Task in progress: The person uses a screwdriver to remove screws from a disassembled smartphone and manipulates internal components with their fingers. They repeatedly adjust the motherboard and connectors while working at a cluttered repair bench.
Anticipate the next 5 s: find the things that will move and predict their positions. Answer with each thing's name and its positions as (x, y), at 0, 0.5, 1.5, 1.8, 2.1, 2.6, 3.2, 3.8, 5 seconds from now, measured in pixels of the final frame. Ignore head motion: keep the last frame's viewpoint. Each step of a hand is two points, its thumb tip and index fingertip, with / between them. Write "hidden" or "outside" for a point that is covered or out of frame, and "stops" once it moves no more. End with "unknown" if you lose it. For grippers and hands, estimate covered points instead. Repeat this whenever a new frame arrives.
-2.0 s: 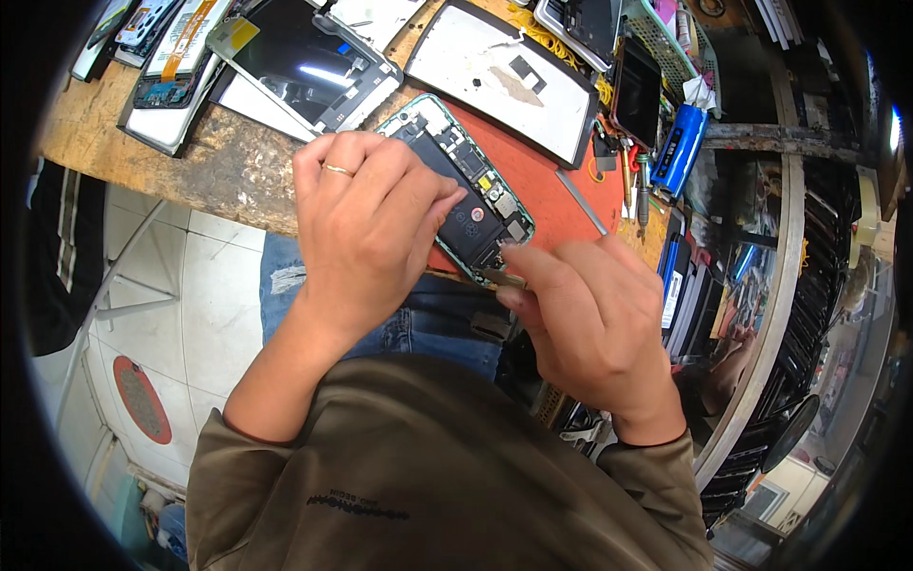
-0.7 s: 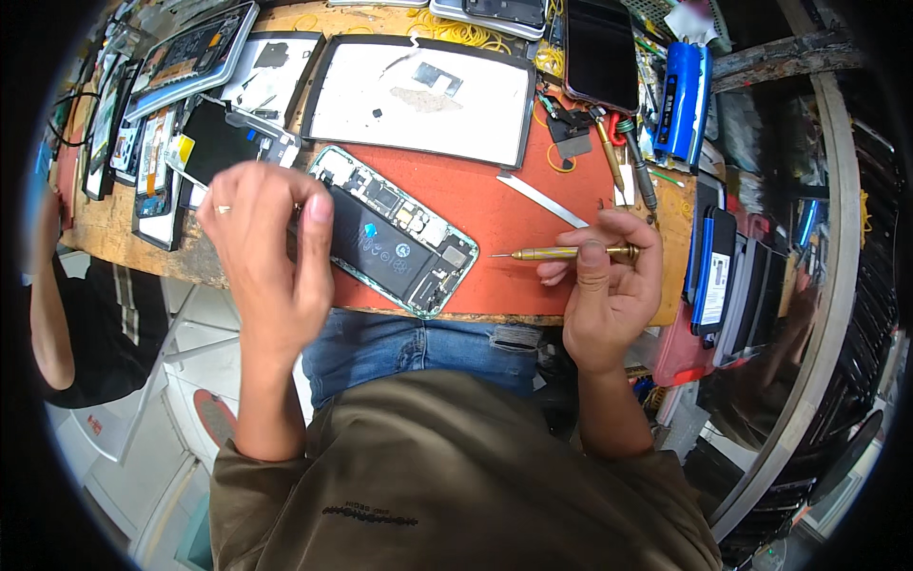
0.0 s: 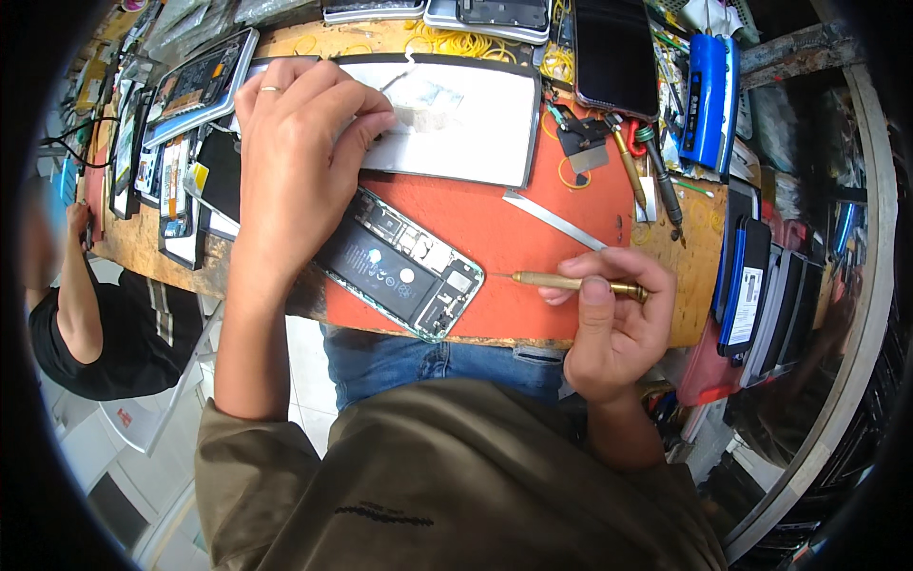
gold precision screwdriver: (573, 284) (579, 283) (581, 294) (572, 324) (569, 323) (587, 289) (566, 266) (611, 264) (559, 220)
left hand: (374, 119)/(368, 110) (381, 122)/(379, 112) (258, 287)/(252, 281) (280, 270)/(248, 251) (292, 269)/(242, 243) (269, 271)/(253, 276) (253, 219)/(262, 239) (446, 323)/(421, 300) (442, 325)/(442, 307)
right hand: (582, 282)/(604, 248) (589, 283)/(610, 250) (611, 324)/(639, 296) (606, 339)/(635, 308) (604, 338)/(626, 307) (611, 291)/(628, 267) (583, 252)/(590, 225) (642, 258)/(654, 234) (581, 209)/(603, 161)

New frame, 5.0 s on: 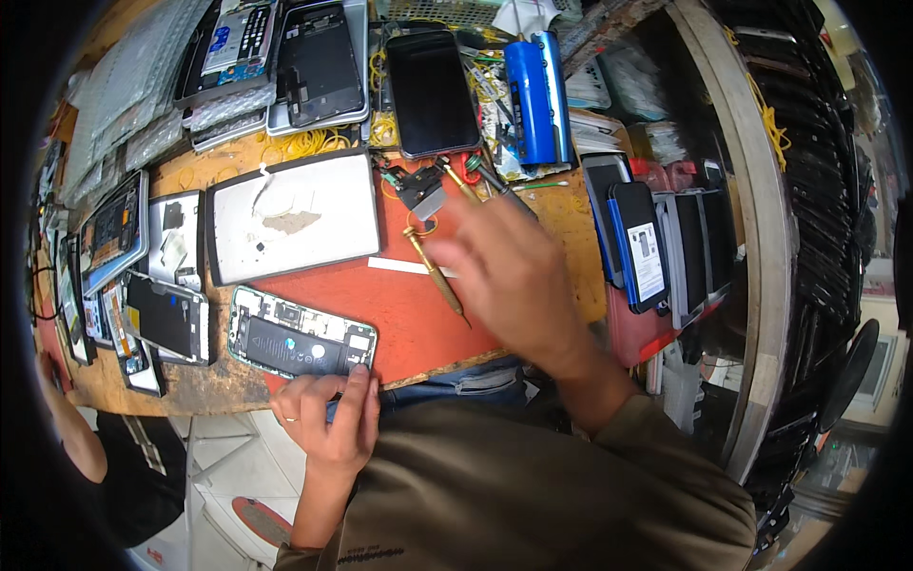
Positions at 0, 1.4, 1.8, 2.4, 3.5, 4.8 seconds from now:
dark grey screwdriver with green cap: (498, 184) (308, 423) (297, 435) (288, 426) (284, 434) (311, 435)
left hand: (371, 381)/(362, 366) (368, 393)/(343, 375) (371, 396)/(343, 376) (362, 387)/(318, 358) stops
right hand: (441, 248)/(444, 201) (339, 394)/(304, 395) (347, 406)/(293, 412) (360, 423)/(313, 409) (370, 434)/(302, 419) (360, 416)/(317, 399)

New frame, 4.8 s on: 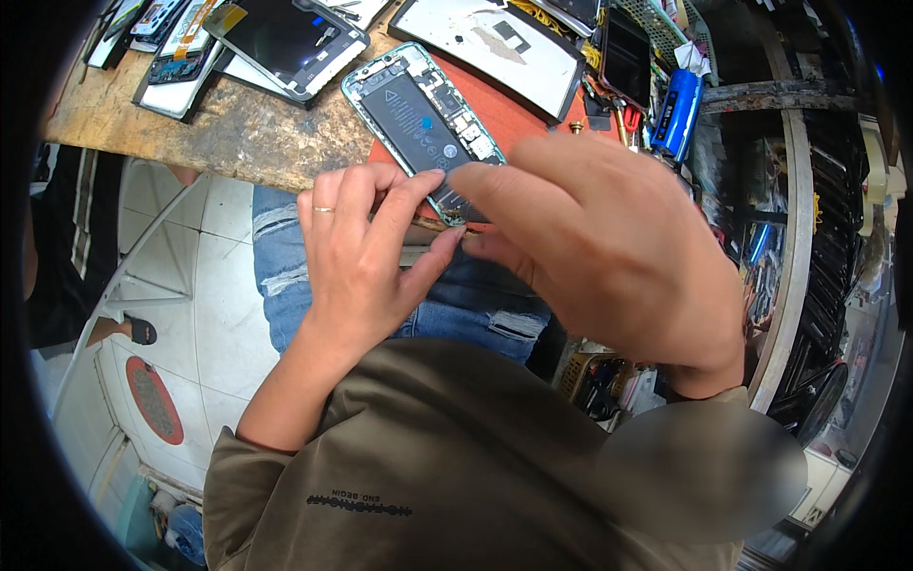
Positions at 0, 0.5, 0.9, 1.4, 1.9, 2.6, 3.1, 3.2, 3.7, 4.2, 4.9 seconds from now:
dark grey screwdriver with green cap: (478, 216) (492, 211) (523, 199) (534, 189) (513, 194) (514, 200) (512, 196) (513, 199) (575, 160) (567, 167) (550, 168)
left hand: (434, 234)/(437, 174) (435, 235)/(432, 181) (436, 235)/(435, 196) (417, 212)/(401, 213) (410, 207)/(402, 200) (421, 208)/(413, 195) (416, 204)/(408, 198) (415, 204)/(406, 200) stops
right hand: (504, 241)/(474, 194) (526, 237)/(472, 187) (540, 206)/(502, 158) (552, 183)/(517, 147) (537, 193)/(511, 161) (554, 227)/(506, 176) (555, 213)/(507, 170) (548, 218)/(503, 176) (597, 171)/(566, 119) (588, 182)/(555, 126) (588, 173)/(548, 129)

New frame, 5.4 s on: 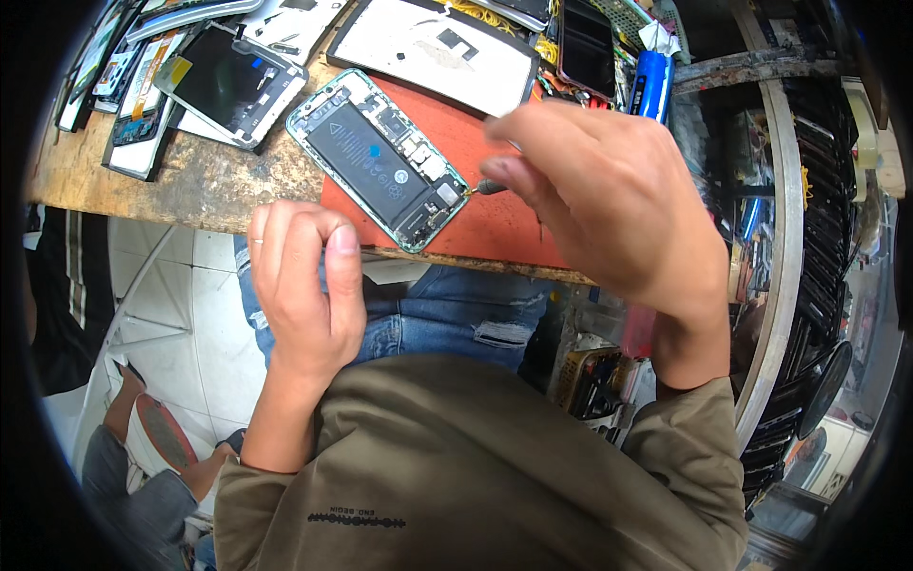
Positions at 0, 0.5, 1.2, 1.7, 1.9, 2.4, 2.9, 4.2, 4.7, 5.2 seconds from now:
gold precision screwdriver: (526, 136) (526, 136) (526, 136) (526, 136) (526, 136) (526, 136) (526, 136) (531, 173) (545, 184) (481, 211)
dark grey screwdriver with green cap: (494, 186) (492, 185) (515, 151) (496, 152) (497, 166) (462, 210) (449, 219) (571, 142) stops
left hand: (353, 226)/(343, 239) (400, 167)/(395, 161) (408, 176)/(407, 166) (410, 179)/(406, 168) (399, 194)/(409, 165) (364, 190)/(391, 158) (367, 188)/(394, 159) (401, 261)/(404, 242) (376, 278)/(401, 246) (375, 276)/(395, 245)
right hand: (536, 173)/(499, 145) (525, 171)/(475, 125) (531, 134)/(487, 61) (514, 136)/(468, 72) (509, 154)/(460, 88) (484, 203)/(442, 151) (478, 236)/(444, 179) (550, 175)/(568, 182) (523, 213)/(532, 171) (432, 233)/(451, 210)

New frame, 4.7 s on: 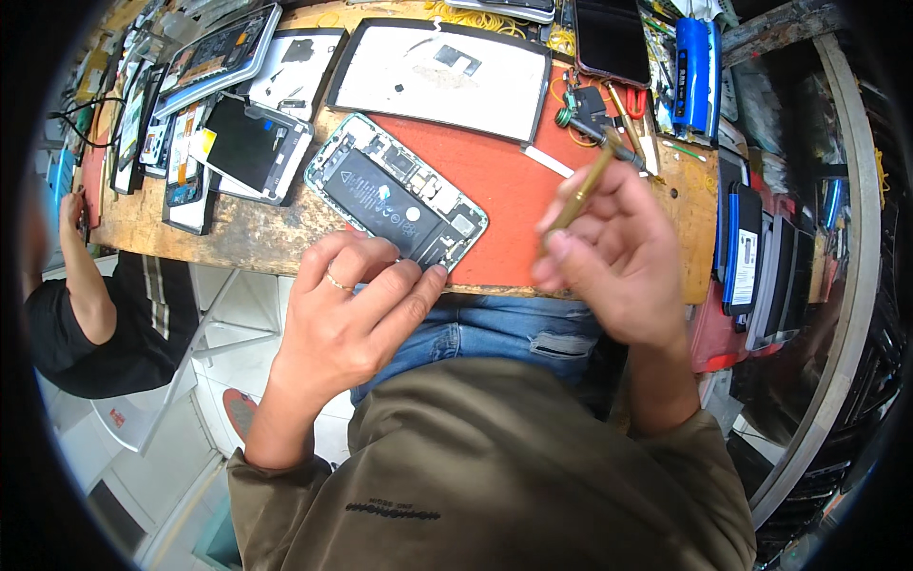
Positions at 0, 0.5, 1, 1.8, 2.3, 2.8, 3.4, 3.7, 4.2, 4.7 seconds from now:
gold precision screwdriver: (578, 197) (510, 232) (532, 231) (529, 240) (523, 241) (520, 244) (515, 246) (513, 241) (506, 237) (503, 233)
left hand: (411, 303)/(431, 273) (412, 301)/(425, 273) (413, 310)/(434, 272) (414, 316)/(418, 277) (428, 313)/(431, 280) (424, 314)/(429, 278) (408, 304)/(417, 276) (389, 286)/(399, 267) stops
right hand: (550, 233)/(559, 185) (460, 259)/(474, 236) (486, 254)/(491, 228) (483, 262)/(487, 235) (472, 260)/(478, 239) (467, 261)/(479, 249) (462, 264)/(475, 252) (459, 264)/(471, 250) (459, 256)/(463, 246) (456, 252)/(464, 244)

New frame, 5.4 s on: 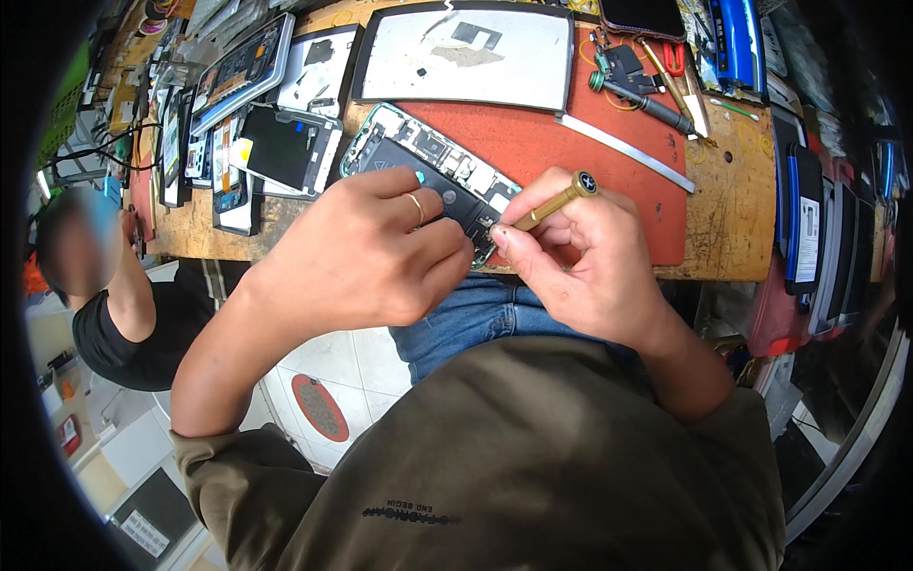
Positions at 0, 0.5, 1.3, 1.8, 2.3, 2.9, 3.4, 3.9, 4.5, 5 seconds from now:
gold precision screwdriver: (546, 208) (545, 206) (546, 210) (546, 210) (546, 208) (544, 209) (546, 206) (552, 240) (544, 269) (548, 262)
left hand: (421, 268)/(437, 248) (432, 271)/(433, 261) (438, 282)/(454, 253) (432, 268)/(440, 246) (427, 272)/(439, 254) (460, 265)/(450, 234) (446, 255)/(444, 231) (433, 273)/(439, 252) (453, 262)/(457, 241) (465, 261)/(461, 238)
right hand: (500, 235)/(510, 229) (502, 232)/(508, 226) (501, 233)/(505, 225) (500, 237)/(509, 229) (500, 232)/(506, 225) (497, 233)/(507, 227) (502, 233)/(507, 226) (496, 255)/(510, 242) (492, 267)/(500, 255) (495, 258)/(503, 245)

